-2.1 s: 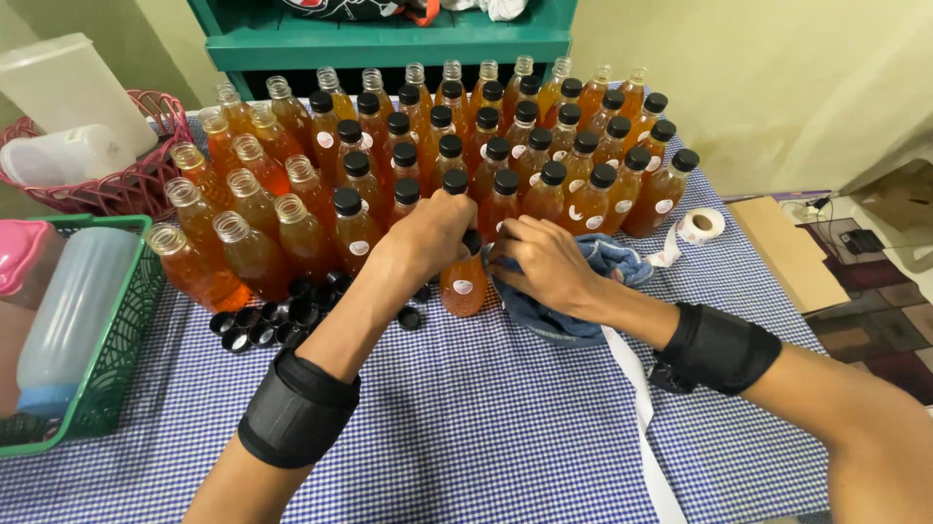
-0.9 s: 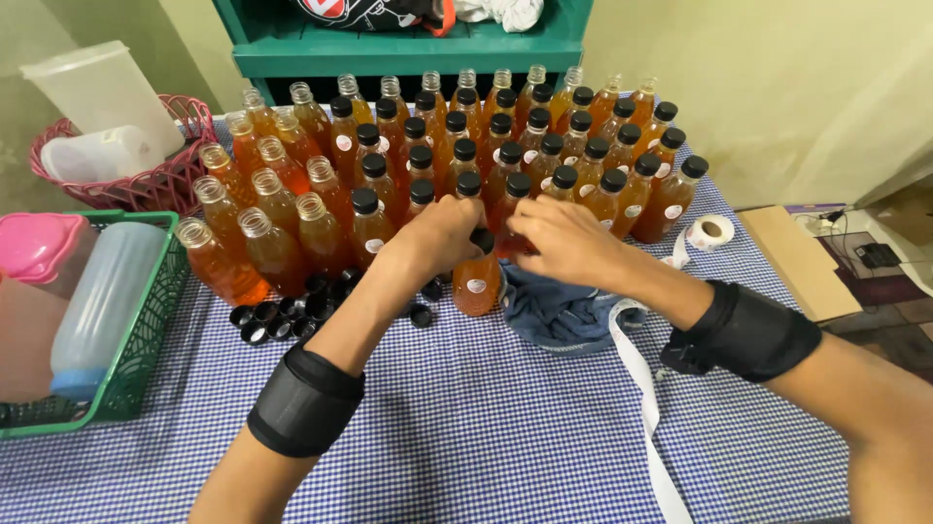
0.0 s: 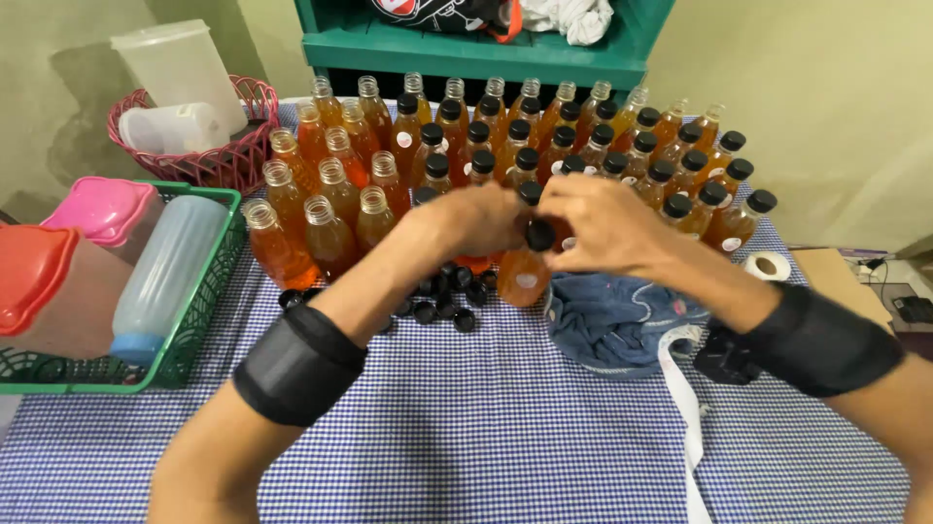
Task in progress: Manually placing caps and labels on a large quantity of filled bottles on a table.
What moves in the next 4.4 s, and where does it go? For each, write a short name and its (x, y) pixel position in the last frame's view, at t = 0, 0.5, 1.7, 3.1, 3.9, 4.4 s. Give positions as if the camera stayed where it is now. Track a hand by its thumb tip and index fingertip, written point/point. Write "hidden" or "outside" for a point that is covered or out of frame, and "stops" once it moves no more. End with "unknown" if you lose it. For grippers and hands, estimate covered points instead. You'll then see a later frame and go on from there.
capped bottle of amber drink: (525, 268) (438, 101) (350, 146) hidden (382, 176) (382, 176)
bottle of reddish-orange drink: (389, 186) (389, 186) (389, 186) (399, 170) (498, 265) (527, 317)
left hand: (527, 240)/(525, 230) (436, 59)/(433, 21) (358, 138)/(361, 119) (380, 152)/(378, 111) (505, 241)/(479, 211) (541, 307)/(527, 272)
right hand: (548, 255)/(544, 214) (451, 74)/(459, 23) (400, 134)/(399, 109) (398, 146)/(397, 123) (511, 242)/(516, 207) (554, 306)/(549, 272)

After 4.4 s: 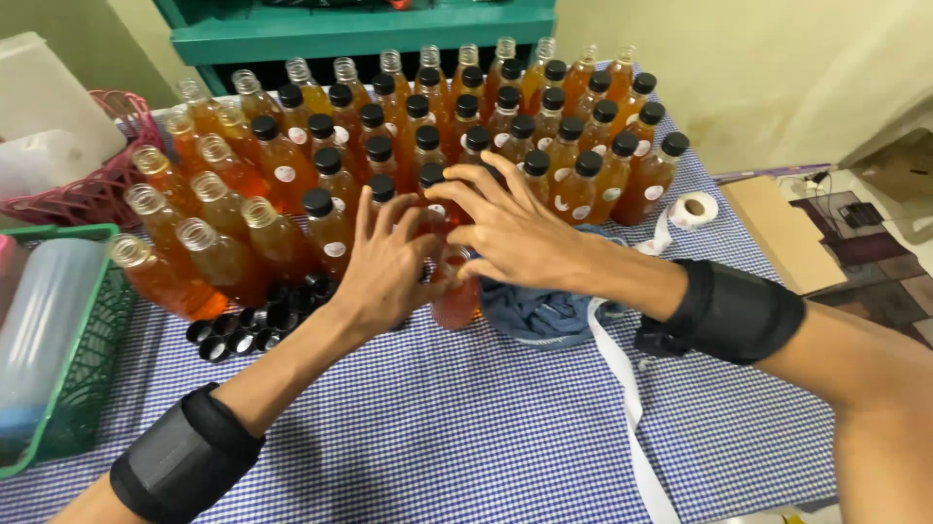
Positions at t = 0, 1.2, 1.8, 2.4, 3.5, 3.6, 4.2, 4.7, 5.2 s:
white label strip with roll: (625, 376) (625, 376) (625, 376) (625, 376) (744, 392) (769, 396) (931, 438) outside outside
left hand: (455, 284)/(436, 249) (511, 291)/(514, 272) (584, 280)/(582, 261) (597, 289)/(602, 262) (700, 333)/(706, 326) (717, 335)/(720, 327) (783, 349)/(804, 350) (778, 387)/(784, 392) (760, 375)/(804, 374)
right hand: (464, 282)/(455, 247) (616, 287)/(610, 265) (674, 260)/(668, 242) (698, 274)/(685, 247) (740, 402)/(736, 390) (757, 409)/(751, 399) (886, 502)/(873, 486) outside (850, 476)/(846, 447)

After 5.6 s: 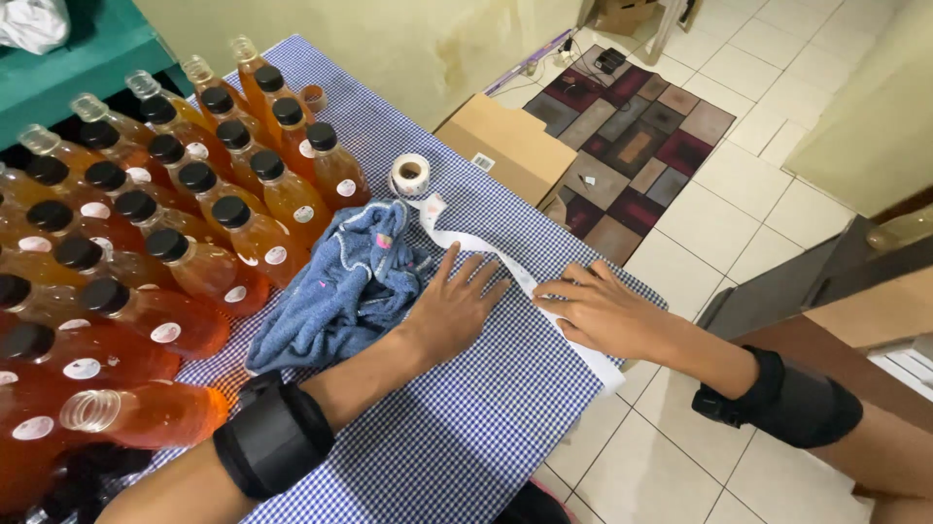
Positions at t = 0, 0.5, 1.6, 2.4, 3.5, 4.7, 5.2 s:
bottle of reddish-orange drink: (150, 413) (150, 413) (150, 413) (150, 413) (160, 409) (180, 394) (183, 392)
black bottle cap: hidden hidden hidden hidden outside (18, 444) (4, 450)
left hand: (481, 308)/(506, 278) (468, 311)/(492, 279) outside outside (113, 476)/(94, 405) (136, 442)/(113, 408) (136, 437)/(120, 407)
right hand: (562, 325)/(541, 304) (554, 310)/(536, 294) outside outside outside (34, 473)/(14, 422) (19, 490)/outside

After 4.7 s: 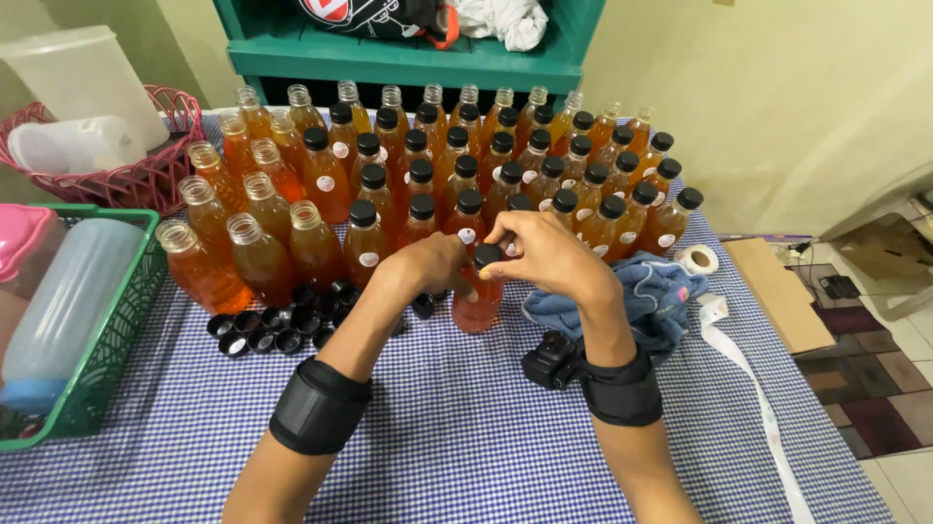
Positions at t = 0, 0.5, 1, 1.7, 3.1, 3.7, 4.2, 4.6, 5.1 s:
left hand: (469, 302)/(460, 272) (471, 299)/(462, 274) (470, 299)/(470, 273) (469, 299)/(462, 276) (466, 302)/(461, 280) (465, 301)/(458, 280) (465, 303)/(454, 282) (461, 298)/(463, 276) (556, 351)/(528, 324)
right hand: (483, 276)/(492, 242) (482, 279)/(489, 231) (491, 270)/(479, 238) (483, 274)/(496, 242) (489, 274)/(483, 247) (487, 278)/(480, 241) (484, 280)/(493, 250) (483, 279)/(490, 246) (711, 338)/(713, 285)

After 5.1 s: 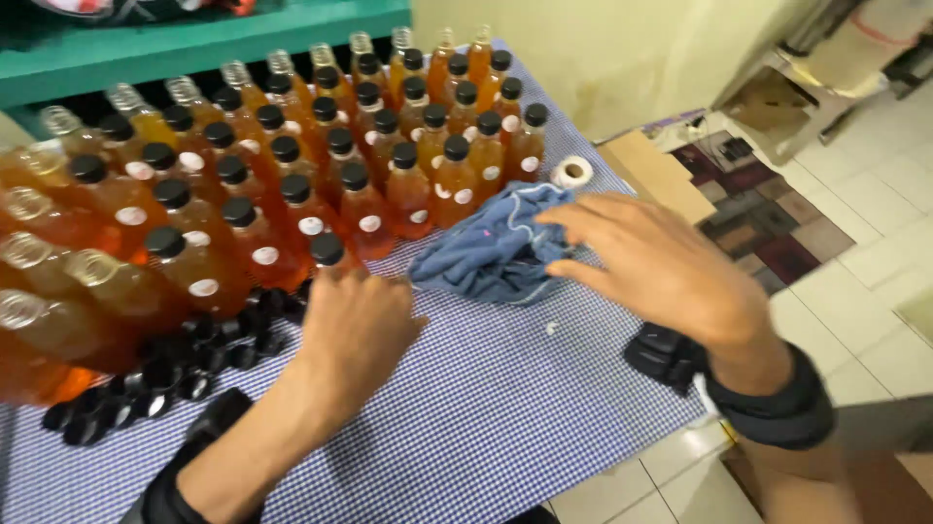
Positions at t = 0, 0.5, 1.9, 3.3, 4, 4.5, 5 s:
white label strip with roll: (574, 173) (574, 173) (638, 313) (621, 306) (603, 302) (599, 307) (612, 307)
round white sticker: hidden hidden hidden hidden (568, 263) (578, 271) (592, 270)
left hand: (425, 329)/(390, 309) (626, 309)/(622, 287) (577, 333)/(576, 320) (574, 293)/(561, 288) (559, 282)/(551, 276) (568, 289)/(562, 277) (577, 291)/(575, 278)
right hand: (549, 277)/(541, 220) (696, 328)/(687, 290) (632, 351)/(633, 330) (591, 280)/(583, 262) (578, 275)/(570, 253) (581, 283)/(584, 267) (595, 279)/(600, 269)

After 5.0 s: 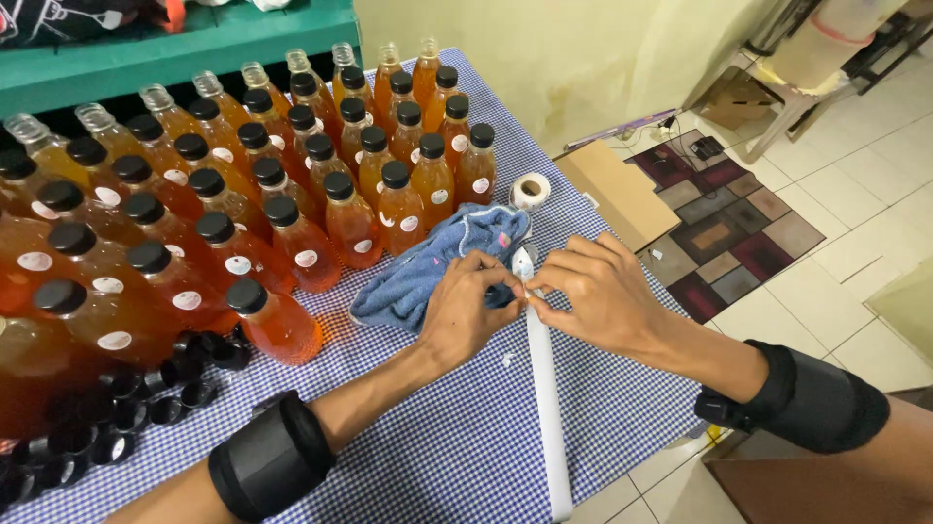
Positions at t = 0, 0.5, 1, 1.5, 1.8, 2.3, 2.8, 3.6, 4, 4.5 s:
white label strip with roll: (539, 338) (543, 331) (542, 339) (521, 311) stops
round white sticker: (531, 293) (546, 285) (558, 273) (456, 312) (380, 353) (296, 384) (258, 353) (273, 336) stops
left hand: (521, 312)/(519, 298) (525, 310)/(521, 296) (532, 317)/(522, 305) (452, 317)/(449, 317) (387, 362)/(377, 357) (294, 398)/(277, 387) (221, 366)/(196, 296) (270, 350)/(227, 301) (275, 341)/(229, 307) (277, 346)/(234, 305)
right hand: (534, 301)/(539, 290) (549, 294)/(557, 292) (568, 278)/(578, 277) (471, 317)/(482, 312) (393, 360)/(389, 352) (307, 384)/(308, 369) (273, 354)/(274, 339) (285, 339)/(290, 325) (288, 337)/(293, 322) (281, 342)/(307, 324)

